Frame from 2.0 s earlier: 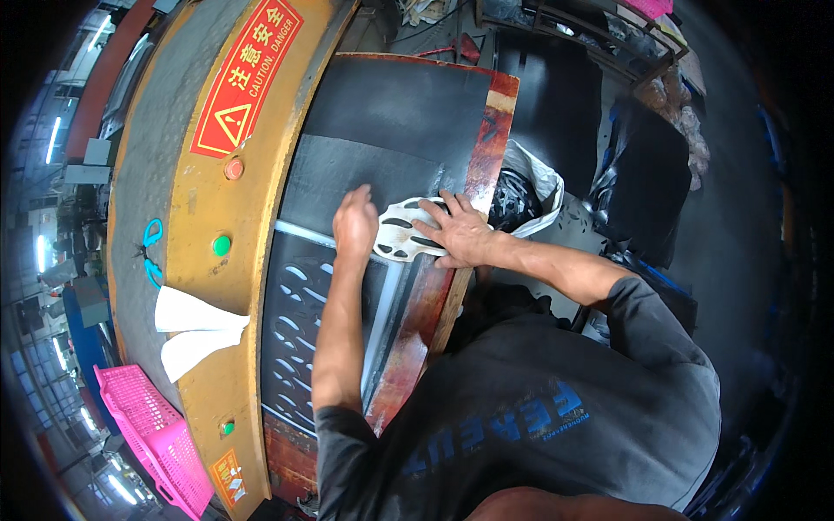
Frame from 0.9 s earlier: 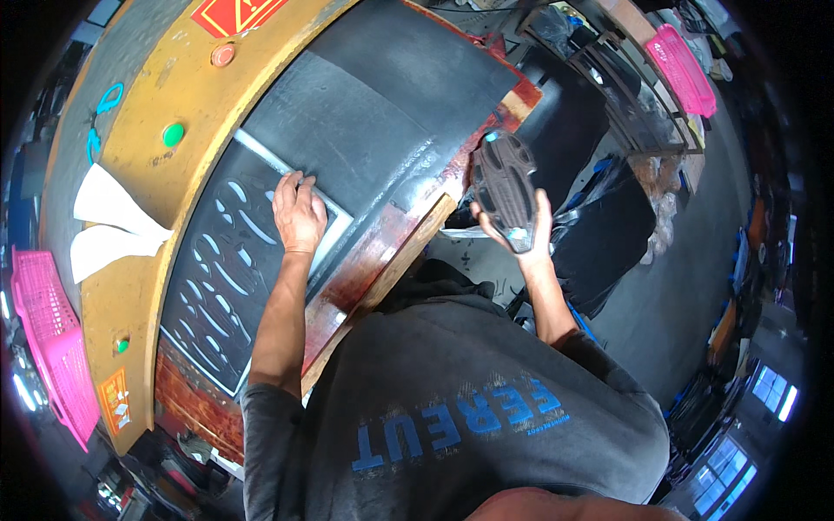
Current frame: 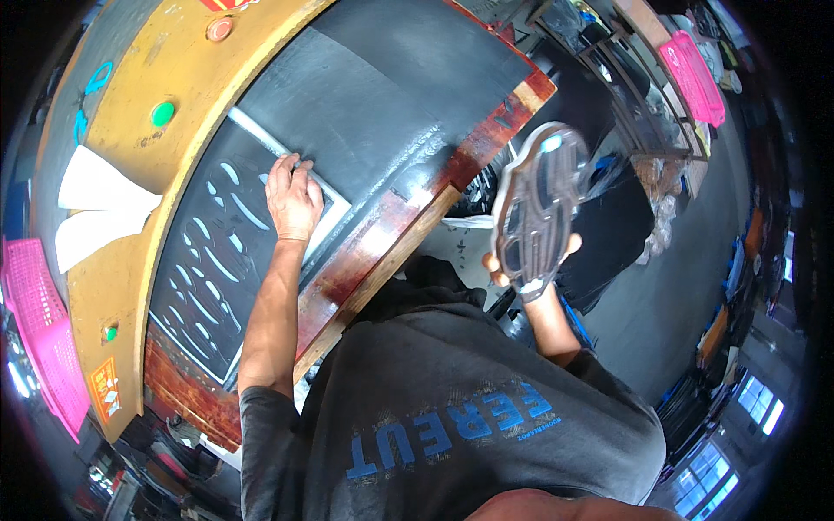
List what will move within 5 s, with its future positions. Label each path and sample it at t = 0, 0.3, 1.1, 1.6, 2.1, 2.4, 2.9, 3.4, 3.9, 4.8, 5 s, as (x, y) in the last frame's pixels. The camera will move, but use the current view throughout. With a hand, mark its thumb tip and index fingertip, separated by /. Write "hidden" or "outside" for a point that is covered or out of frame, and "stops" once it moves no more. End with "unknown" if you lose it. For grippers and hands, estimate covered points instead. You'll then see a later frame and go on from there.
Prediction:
white sole-shaped cutting die: (538, 208) (478, 225) (417, 232) (373, 258) (366, 253) (387, 235) (397, 229) (415, 187) (347, 123) (316, 172) (316, 172)
black die-cut sheet: (228, 247) (228, 247) (228, 247) (228, 247) (228, 247) (228, 247) (228, 247) (228, 247) (228, 247) (233, 249) (240, 262)
stack of black slotted cutouts: hidden hidden hidden hidden hidden hidden hidden hidden (190, 333) (192, 332) (206, 344)
black slotted cutout: hidden hidden hidden hidden hidden hidden hidden hidden (225, 243) (227, 247) (236, 267)
left hand: (307, 180)/(307, 164) (309, 179)/(310, 164) (292, 163)/(292, 147) (314, 195)/(319, 177) (367, 224)/(367, 204) (377, 210)/(376, 191) (391, 207)/(384, 195) (287, 237)/(285, 228) (244, 346)/(243, 340) (217, 348)/(226, 346) (234, 364)/(238, 361)
right hand: (581, 239)/(506, 202) (519, 225)/(466, 215) (477, 242)/(421, 215) (423, 296)/(407, 271) (416, 283)/(391, 261) (420, 268)/(400, 247) (426, 267)/(408, 246) (428, 223)/(428, 192) (378, 151)/(373, 122) (330, 151)/(356, 137) (360, 174)/(378, 159)

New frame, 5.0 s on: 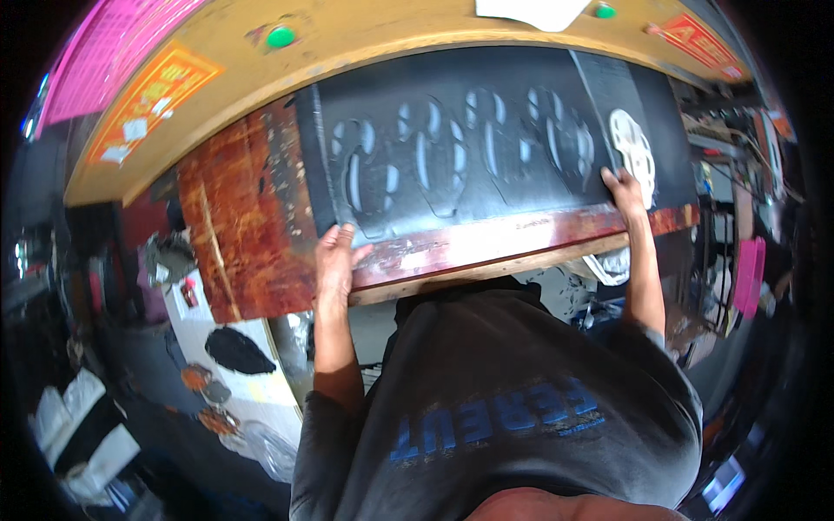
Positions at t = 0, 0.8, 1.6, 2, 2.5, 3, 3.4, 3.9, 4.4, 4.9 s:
stack of black slotted cutouts: (365, 176) (367, 192) (390, 111) (407, 0) (430, 169) (435, 160) (433, 154) (432, 153) outside (491, 18)
black slotted cutout: (498, 143) (495, 162) stops
left hand: (349, 225)/(352, 226) (360, 245)/(362, 245) (391, 215)/(398, 209) (385, 217)/(387, 210) (428, 234)/(441, 242) (431, 237)/(441, 245) (450, 189)/(458, 204) (449, 195)/(457, 198) (450, 194)/(458, 196) (484, 229)/(487, 236)
right hand: (600, 175)/(604, 176) (389, 198)/(397, 209) (404, 63)/(407, 70) outside (456, 235)/(443, 208) (443, 189)/(443, 192) (441, 171)/(442, 181) (440, 171)/(445, 184) outside outside

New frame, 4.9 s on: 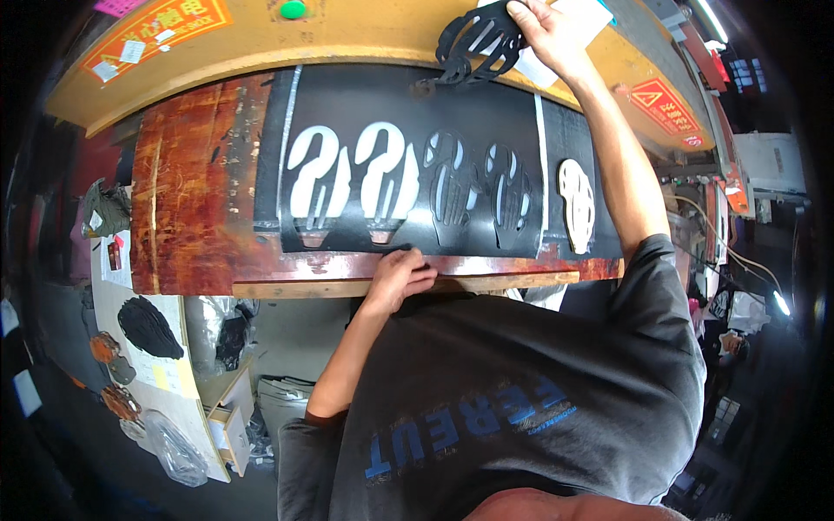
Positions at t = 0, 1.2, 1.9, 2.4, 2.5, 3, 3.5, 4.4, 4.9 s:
stack of black slotted cutouts: (480, 46) (447, 171) (441, 169) (442, 169) (443, 168) (445, 167) (453, 169) (461, 154) (470, 182)
left hand: (417, 245)/(419, 254) (460, 235)/(452, 245) (463, 208)/(459, 224) (464, 212)/(461, 224) (466, 211)/(460, 224) (462, 214)/(462, 220) (452, 218)/(454, 228) (451, 215)/(447, 217) (470, 201)/(464, 217)
right hand: (513, 11)/outside (457, 191)/(454, 196) (453, 188)/(452, 195) (454, 188)/(455, 196) (454, 187)/(457, 195) (460, 183)/(456, 190) (461, 152)/(457, 159) (476, 136)/(473, 143) (485, 189)/(477, 181)

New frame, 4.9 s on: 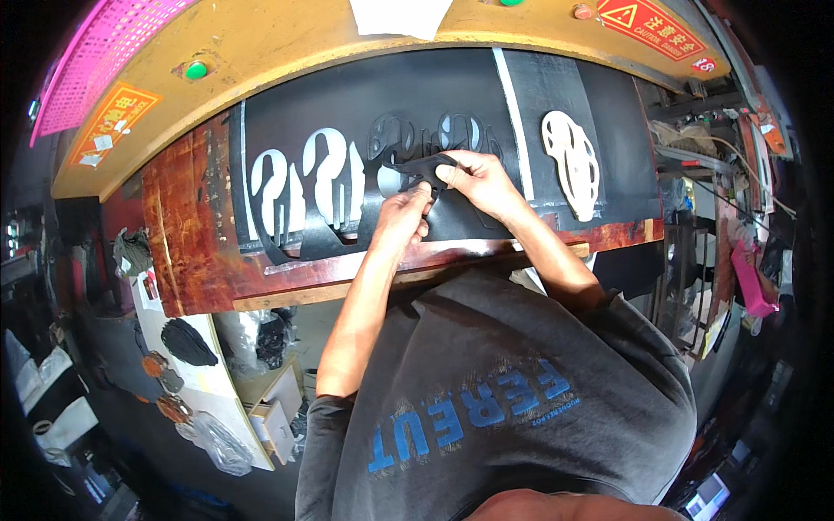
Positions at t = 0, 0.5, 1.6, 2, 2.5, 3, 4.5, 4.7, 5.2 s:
stack of black slotted cutouts: (420, 167) (419, 160) (414, 182) (409, 177) (402, 190) (404, 185) (400, 192) (373, 195) (142, 226)
left hand: (428, 186)/(429, 203) (433, 195)/(433, 199) (403, 178)/(407, 181) (413, 177)/(420, 182) (411, 186)/(420, 190) (408, 182)/(418, 184) (386, 210)/(395, 216) (353, 204)/(359, 202) (135, 252)/(140, 243)
right hand: (436, 170)/(429, 163) (434, 148)/(428, 149) (438, 237)/(437, 206) (430, 207)/(434, 194) (427, 223)/(420, 204) (444, 185)/(440, 177) (422, 194)/(419, 192) (400, 203)/(397, 201) (398, 209)/(393, 210)

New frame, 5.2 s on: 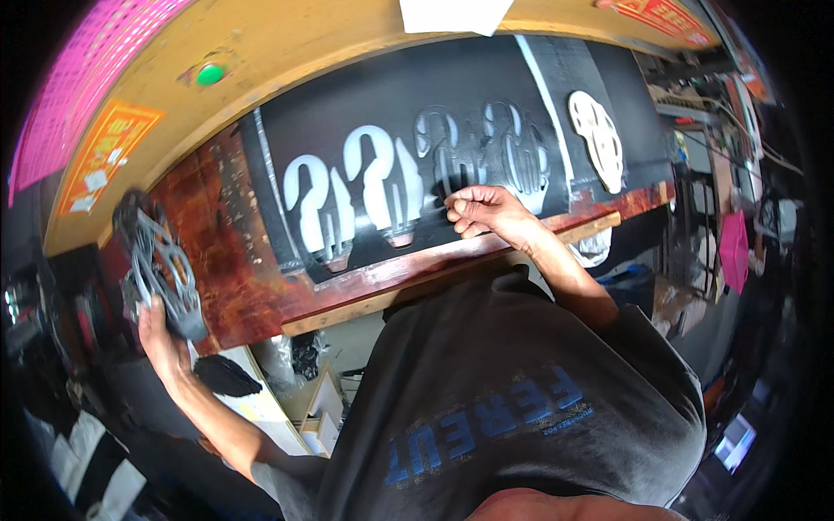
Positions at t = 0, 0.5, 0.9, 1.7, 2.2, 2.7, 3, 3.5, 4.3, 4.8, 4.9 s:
stack of black slotted cutouts: (159, 267) (207, 273) stops
black slotted cutout: (451, 156) (451, 156) (470, 153) (487, 217) (503, 180) (494, 200) (504, 229) (541, 222) (496, 231) (495, 220) (497, 217)
left hand: (157, 299)/(160, 287) (389, 193)/(388, 184) (403, 144)/(400, 132) (472, 142)/(458, 148) (458, 128)/(452, 125) (464, 126)/(457, 133) (465, 123)/(455, 122) (506, 203)/(496, 219) (475, 206)/(471, 192) (481, 190)/(478, 190) (488, 190)/(479, 192)
right hand: (458, 203)/(448, 204) (484, 154)/(483, 140) (433, 131)/(417, 110) (489, 286)/(481, 277) (467, 138)/(469, 117) (480, 227)/(480, 221) (497, 278)/(498, 270) (513, 179)/(506, 182) (497, 167)/(484, 167) (476, 163)/(476, 156) (478, 164)/(478, 157)

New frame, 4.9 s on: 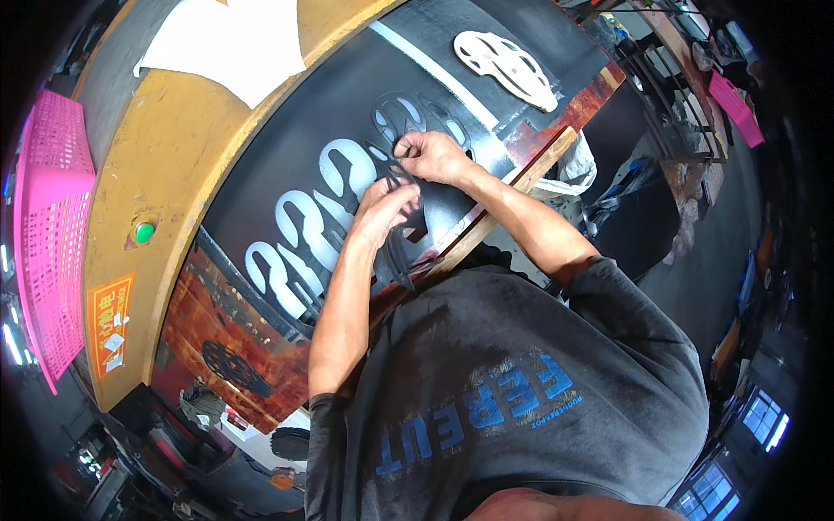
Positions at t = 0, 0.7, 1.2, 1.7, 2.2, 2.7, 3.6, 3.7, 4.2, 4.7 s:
black slotted cutout: (397, 228) (405, 240) (400, 257) (409, 260) (439, 256) (440, 269) (357, 288) (354, 290) (333, 243) (350, 311)
left hand: (419, 185)/(414, 190) (410, 217)/(401, 217) (410, 219)/(403, 216) (414, 214)/(401, 222) (411, 235)/(409, 236) (424, 266)/(424, 268) (371, 270)/(369, 263) (358, 269)/(357, 263) (349, 322)/(363, 311) (341, 330)/(346, 309)
right hand: (401, 164)/(401, 157) (394, 166)/(405, 158) (396, 164)/(405, 157) (396, 168)/(402, 159) (396, 168)/(403, 158) (396, 169)/(402, 158) (400, 262)/(387, 239) (392, 277)/(380, 261) (372, 228)/(369, 224) (342, 278)/(338, 296)

